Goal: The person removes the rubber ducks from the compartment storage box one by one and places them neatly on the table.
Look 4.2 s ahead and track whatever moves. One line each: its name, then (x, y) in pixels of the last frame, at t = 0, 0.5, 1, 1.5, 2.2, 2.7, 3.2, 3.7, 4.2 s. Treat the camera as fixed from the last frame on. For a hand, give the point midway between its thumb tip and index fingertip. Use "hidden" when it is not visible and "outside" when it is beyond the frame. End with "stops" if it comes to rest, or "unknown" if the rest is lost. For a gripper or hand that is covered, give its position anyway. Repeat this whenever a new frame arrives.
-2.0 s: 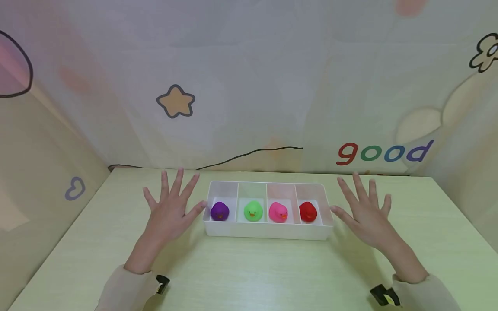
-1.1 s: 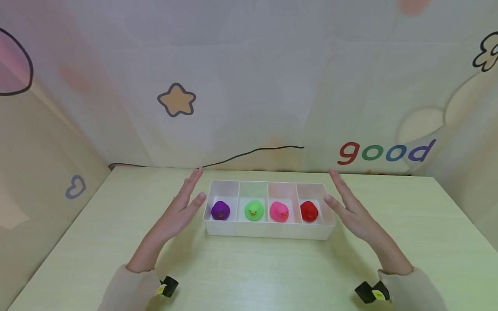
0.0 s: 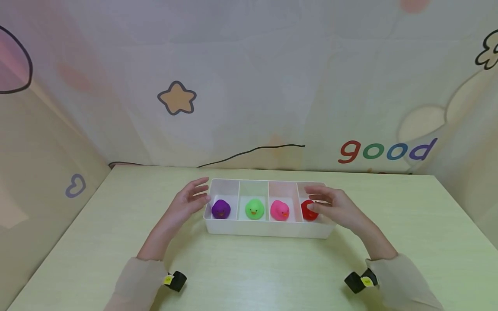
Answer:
red rubber duck: (309, 210) (309, 210) (308, 209) (307, 209) (308, 199) (316, 192) (324, 187) (335, 181) (342, 180)
right hand: (306, 195) (303, 199) (302, 206) (302, 208) (307, 195) (316, 188) (324, 181) (335, 177) (340, 175)

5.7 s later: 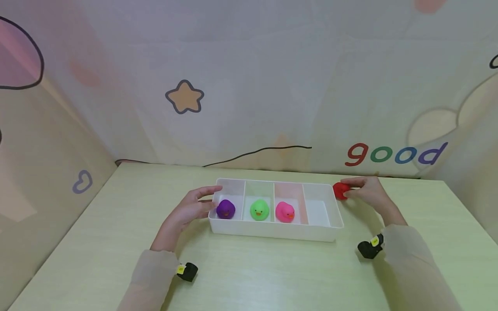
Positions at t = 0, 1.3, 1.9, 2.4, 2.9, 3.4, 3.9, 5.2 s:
right hand: (339, 184) (339, 178) (317, 185) (302, 192) (289, 197) (282, 204) (283, 210) (285, 204)

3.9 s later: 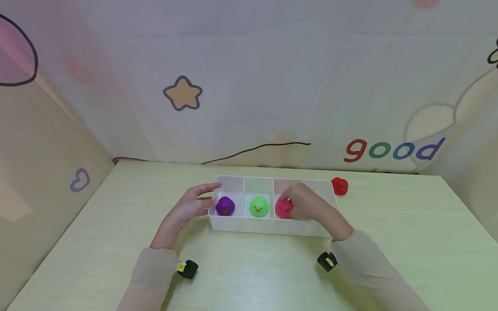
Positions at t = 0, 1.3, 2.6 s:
pink rubber duck: (284, 208) (285, 202) (314, 187)
right hand: (283, 207) (284, 201) (316, 183)

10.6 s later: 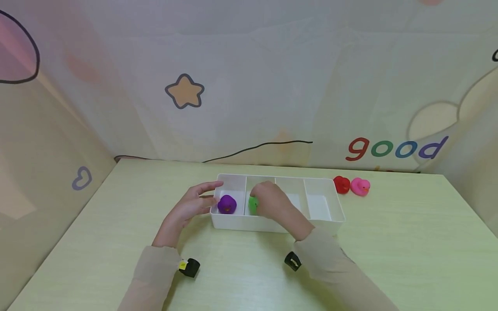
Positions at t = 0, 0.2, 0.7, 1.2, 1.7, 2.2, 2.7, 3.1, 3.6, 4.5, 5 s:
green rubber duck: (255, 205) (256, 200) (264, 196) (283, 189) (308, 186) (331, 182) (348, 182) (351, 190) (349, 195) (347, 202) (346, 202)
right hand: (262, 202) (260, 195) (264, 192) (285, 186) (308, 183) (330, 180) (347, 180) (349, 185) (347, 190) (343, 197) (343, 198)

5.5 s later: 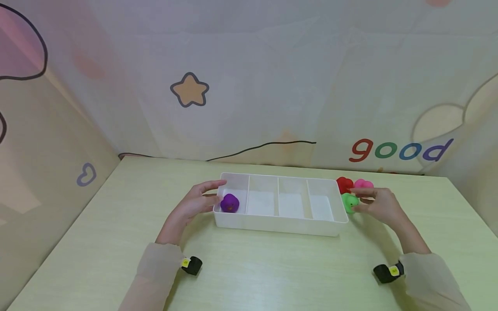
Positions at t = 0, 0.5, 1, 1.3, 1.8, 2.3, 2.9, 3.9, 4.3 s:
purple rubber duck: (230, 203) (230, 203) (230, 203) (230, 203) (230, 203) (230, 203) (230, 203) (225, 203) (233, 192)
right hand: (346, 197) (346, 187) (322, 189) (306, 188) (282, 188) (254, 189) (231, 193) (230, 201) (235, 191)

